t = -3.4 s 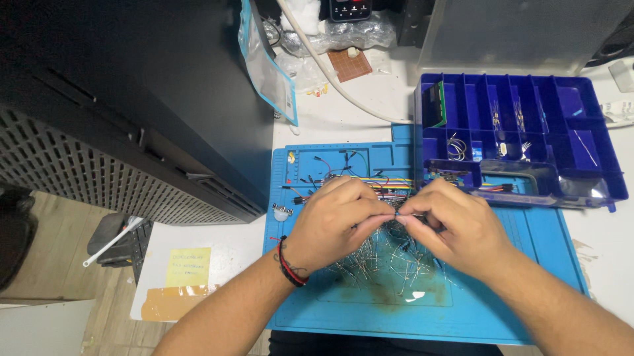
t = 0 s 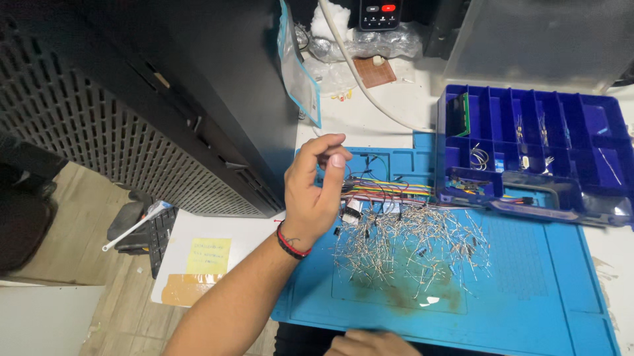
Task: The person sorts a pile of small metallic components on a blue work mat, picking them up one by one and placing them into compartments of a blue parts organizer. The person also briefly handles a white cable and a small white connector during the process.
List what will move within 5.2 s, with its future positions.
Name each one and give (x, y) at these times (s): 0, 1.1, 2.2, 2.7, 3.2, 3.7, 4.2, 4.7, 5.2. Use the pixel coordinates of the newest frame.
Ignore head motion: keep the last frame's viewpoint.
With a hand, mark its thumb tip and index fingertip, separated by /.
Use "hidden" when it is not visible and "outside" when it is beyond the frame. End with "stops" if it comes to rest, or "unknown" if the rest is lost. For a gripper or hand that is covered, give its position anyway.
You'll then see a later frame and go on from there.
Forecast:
small module with grey-white knob: hidden hidden hidden (391, 199) (423, 180) (462, 157) (454, 159) stops
left hand: (337, 157)/(341, 139) (331, 157)/(331, 134) (293, 215)/(302, 211) (396, 205)/(389, 187) (387, 183)/(381, 168) (367, 169)/(366, 163) (364, 167)/(362, 161) (322, 156)/(322, 158) (350, 201)/(327, 218)
right hand: outside (373, 205)/(384, 199) (463, 146)/(462, 133) (410, 211)/(409, 177) (420, 193)/(426, 167) (456, 168)/(476, 145) (456, 164)/(472, 129) (442, 186)/(445, 185) (374, 256)/(405, 254)

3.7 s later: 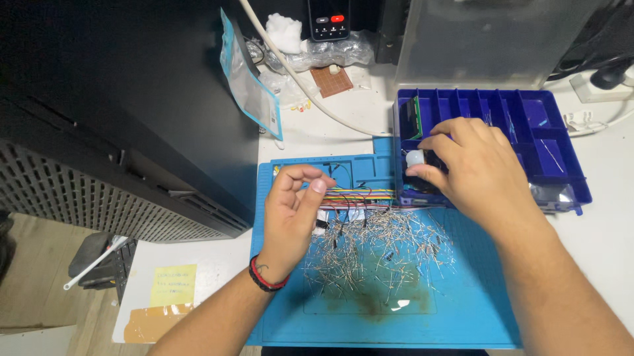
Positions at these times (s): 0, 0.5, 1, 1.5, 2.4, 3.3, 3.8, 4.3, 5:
flat white connector piece: (322, 221) (322, 221) (322, 221) (319, 221) (332, 206) (441, 172) (455, 147) (459, 145) (460, 162)
small blue circuit module: hidden hidden hidden hidden (335, 218) (355, 214) hidden hidden hidden
left hand: (320, 183)/(320, 177) (317, 181)/(316, 175) (272, 174)/(273, 176) (312, 214)/(291, 234) (320, 202)/(318, 203) (360, 214)/(354, 209) (435, 206)/(424, 194) (440, 200)/(431, 195) (428, 195)/(426, 203)
right hand: (410, 173)/(427, 148) (409, 168)/(421, 134) (393, 193)/(397, 192) (337, 270)/(368, 263) (343, 223)/(340, 195) (457, 176)/(456, 172) (471, 151)/(472, 151) (477, 149)/(478, 148) (481, 166)/(474, 160)

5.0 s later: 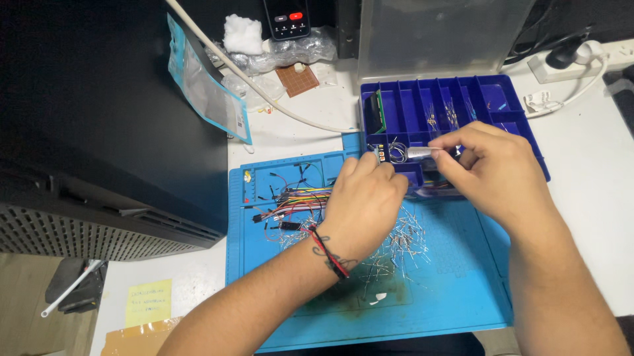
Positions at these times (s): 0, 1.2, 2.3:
flat white connector piece: (421, 152) (392, 176) (395, 179)
left hand: (392, 189)/(392, 196) (365, 170)/(373, 174) (304, 215)/(307, 218)
right hand: (440, 155)/(433, 150) (412, 185)/(407, 172) (352, 245)/(353, 232)

